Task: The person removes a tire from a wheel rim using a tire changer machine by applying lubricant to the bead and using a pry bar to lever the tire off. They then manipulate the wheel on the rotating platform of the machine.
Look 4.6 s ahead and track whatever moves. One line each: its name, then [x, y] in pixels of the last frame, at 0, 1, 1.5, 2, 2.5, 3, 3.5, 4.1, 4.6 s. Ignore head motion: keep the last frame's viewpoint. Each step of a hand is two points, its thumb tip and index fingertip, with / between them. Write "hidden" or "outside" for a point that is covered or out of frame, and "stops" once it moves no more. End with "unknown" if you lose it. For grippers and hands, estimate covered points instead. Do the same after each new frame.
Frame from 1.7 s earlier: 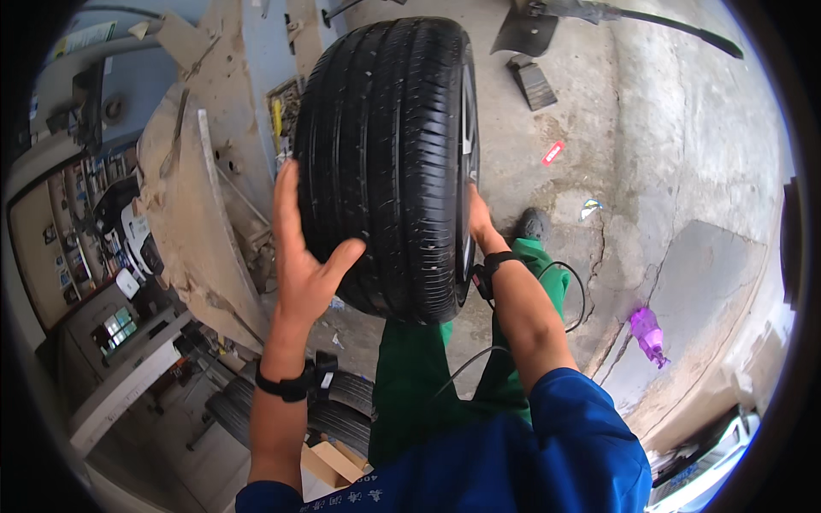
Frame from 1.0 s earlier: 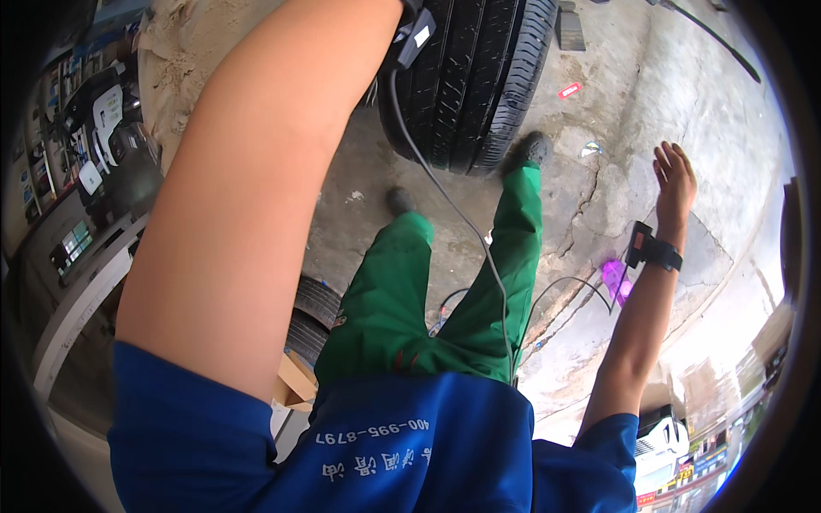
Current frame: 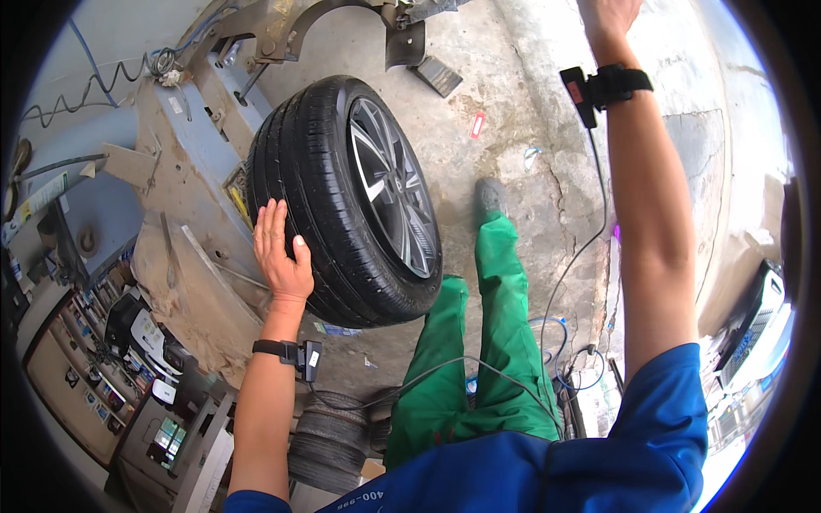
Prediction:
black tire on alloy wheel: [346, 203] [350, 224] [353, 222] [349, 220] [345, 221] [345, 219] [351, 218] [350, 221] [340, 240]
bead breaker blade with long black handle: [436, 6] [370, 58] [376, 61] [373, 55] [367, 58] [368, 55] [375, 53] [359, 76] [331, 133]
left hand: [298, 234]/[282, 201] [314, 269]/[295, 238] [313, 269]/[298, 236] [316, 273]/[297, 245] [319, 273]/[299, 246] [323, 273]/[298, 249] [324, 274]/[298, 249] [323, 276]/[298, 252] [314, 279]/[291, 255]
right hand: outside outside outside outside outside outside outside outside [256, 83]/[260, 84]

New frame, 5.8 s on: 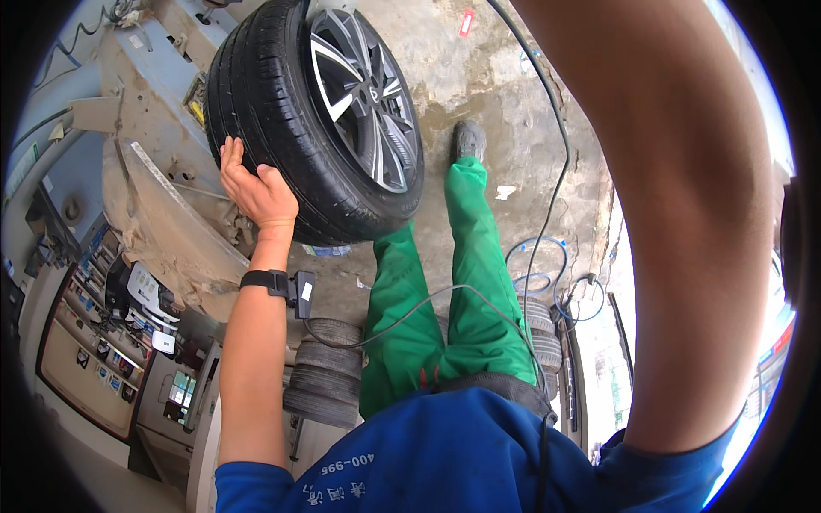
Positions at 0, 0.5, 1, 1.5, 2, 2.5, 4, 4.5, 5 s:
black tire on alloy wheel: [317, 115] [305, 115] [290, 130] [287, 143] [325, 109] [388, 81] [411, 120] [408, 122] [363, 134]
left hand: [264, 165]/[241, 141] [274, 163]/[249, 136] [282, 173]/[253, 145] [288, 154]/[256, 131] [343, 236]/[314, 222] [343, 228]/[344, 219] [345, 230]/[370, 211] [326, 234]/[357, 214] [282, 194]/[294, 178]

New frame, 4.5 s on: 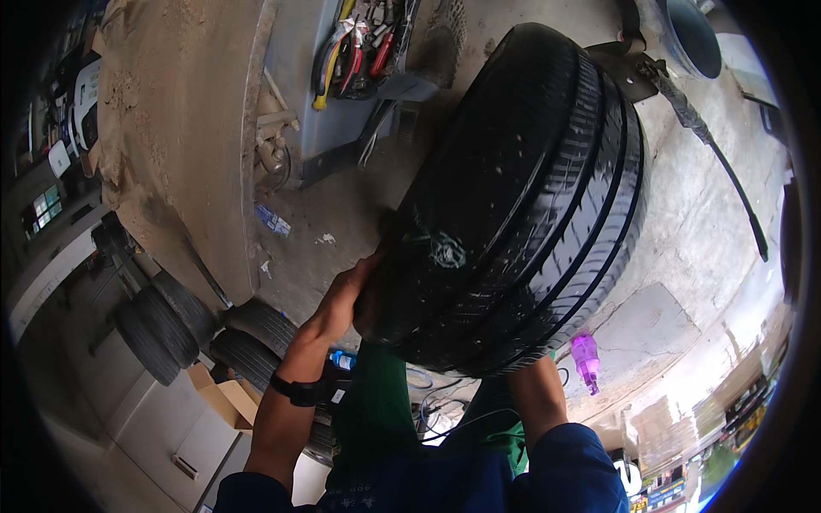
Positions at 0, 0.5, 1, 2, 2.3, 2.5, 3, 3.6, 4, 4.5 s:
black tire on alloy wheel: [507, 212] [468, 185] [454, 164] [448, 158] [461, 147] [487, 134] [539, 139] [522, 155] [524, 174] [527, 163]
bead breaker blade with long black handle: [685, 110] [685, 110] [685, 110] [685, 110] [685, 110] [685, 110] [724, 124] [693, 65] [677, 72] [679, 60]
left hand: [346, 258]/[384, 253] [386, 192]/[382, 167] [356, 130]/[377, 138] [391, 165]/[349, 139] [447, 151]/[399, 70] [476, 95]/[486, 47] [446, 78]/[482, 52] [455, 81]/[476, 50] [481, 147]/[457, 58] [489, 155]/[474, 67]
right hand: [495, 278]/[485, 272] [483, 261]/[473, 255] [493, 226]/[479, 227] [463, 247]/[454, 246] [465, 232]/[455, 247] [483, 221]/[473, 236] [783, 223]/[774, 221] unknown

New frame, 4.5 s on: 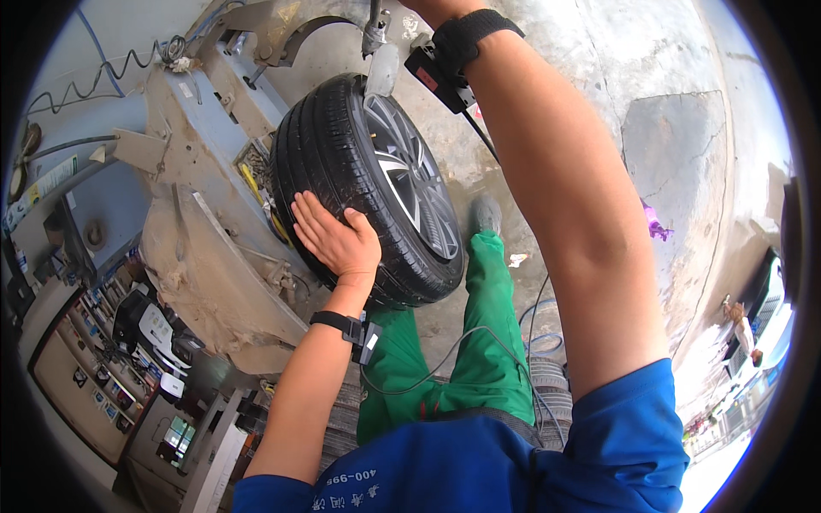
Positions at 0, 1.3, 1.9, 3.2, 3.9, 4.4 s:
black tire on alloy wheel: [368, 191] hidden [352, 206] [358, 215] [419, 263] [423, 329]
bead breaker blade with long black handle: [375, 28] [374, 33] [324, 82] [430, 38] [410, 58] [410, 58]
right hand: outside outside [278, 13]/[295, 32] [559, 3]/[555, 13] [432, 170]/[458, 153] [446, 301]/[471, 262]

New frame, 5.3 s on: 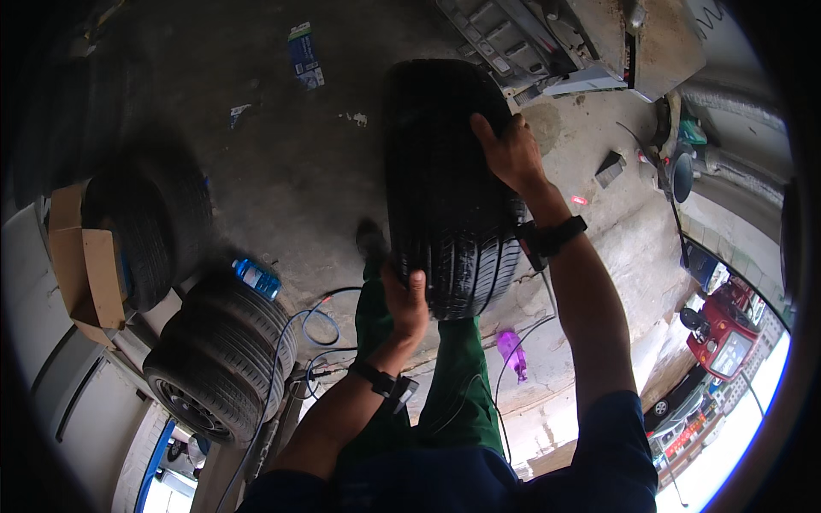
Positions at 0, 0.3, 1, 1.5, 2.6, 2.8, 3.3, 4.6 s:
black tire on alloy wheel: [454, 189] [463, 202] [497, 222] [504, 218] [536, 219] [536, 215] [602, 150] [576, 176]
left hand: [441, 278]/[413, 253] [466, 288]/[444, 256] [425, 149]/[412, 153] [485, 162]/[449, 159] [548, 171]/[517, 184] [536, 161]/[508, 180] [580, 89]/[565, 108] [659, 180]/[643, 145]
right hand: [469, 117]/[509, 117] [460, 176]/[477, 123] [557, 277]/[525, 256] [563, 275]/[530, 247] [570, 265]/[537, 241] [582, 253]/[550, 230] [641, 169]/[615, 159] [656, 211]/[637, 205]

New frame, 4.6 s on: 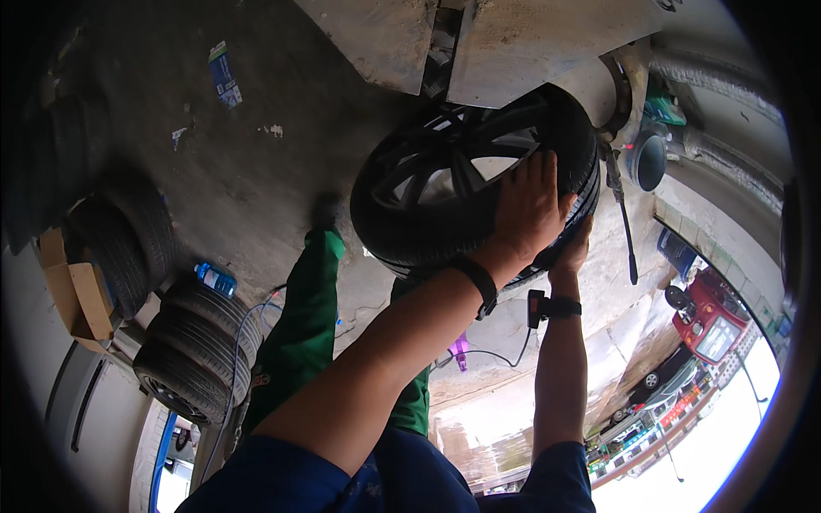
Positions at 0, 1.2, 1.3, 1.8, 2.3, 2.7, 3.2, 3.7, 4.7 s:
black tire on alloy wheel: [472, 183] [477, 166] [468, 165] [482, 188] [475, 192] [477, 170] [509, 163] [529, 185] [543, 146]
bead breaker blade with long black handle: [613, 177] [613, 177] [613, 177] [613, 177] [613, 177] [613, 177] [613, 177] [611, 184] [630, 193]
left hand: [572, 194]/[549, 150] [422, 159]/[409, 137] [386, 139]/[384, 151] [413, 162]/[398, 182] [423, 170]/[404, 184] [394, 122]/[390, 144] [491, 165]/[461, 105] [524, 180]/[548, 149] [604, 108]/[599, 81]
right hand: [588, 218]/[569, 208] [513, 225]/[480, 205] [505, 218]/[469, 200] [536, 216]/[508, 199] [522, 223]/[495, 202] [538, 206]/[507, 185] [530, 203]/[503, 183] [621, 240]/[624, 243] [642, 251]/[642, 249]

